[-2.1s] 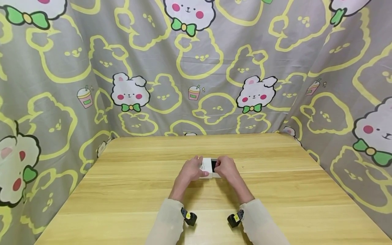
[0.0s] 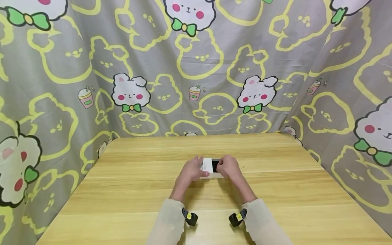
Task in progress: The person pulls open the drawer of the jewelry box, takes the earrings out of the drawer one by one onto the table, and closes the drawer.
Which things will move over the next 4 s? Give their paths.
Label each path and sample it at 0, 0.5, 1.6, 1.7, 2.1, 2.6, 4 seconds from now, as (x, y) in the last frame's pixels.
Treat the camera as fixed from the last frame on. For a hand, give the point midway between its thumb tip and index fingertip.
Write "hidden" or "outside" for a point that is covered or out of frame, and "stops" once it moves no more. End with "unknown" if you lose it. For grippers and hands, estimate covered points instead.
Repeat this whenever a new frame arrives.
small earring: (217, 165) (218, 165) (223, 163) (224, 163) (226, 163) (230, 162) (237, 162)
right hand: (221, 171) (220, 170) (225, 163) (226, 163) (229, 161) (233, 161) (240, 161)

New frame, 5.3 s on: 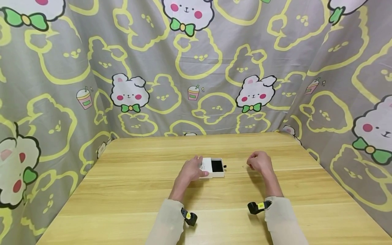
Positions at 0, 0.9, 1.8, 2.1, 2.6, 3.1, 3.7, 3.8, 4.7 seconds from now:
right hand: (251, 164) (253, 167) (252, 168) (252, 168) (251, 167) (250, 167) (248, 164) (247, 163) (238, 163)

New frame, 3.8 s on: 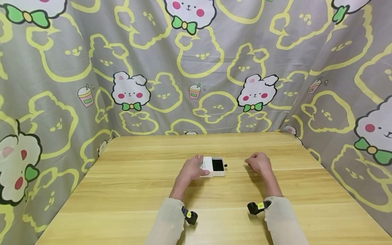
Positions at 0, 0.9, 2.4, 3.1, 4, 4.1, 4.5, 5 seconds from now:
right hand: (248, 163) (239, 162) (226, 163) (224, 163) (221, 164) (220, 164) (217, 165) (212, 168)

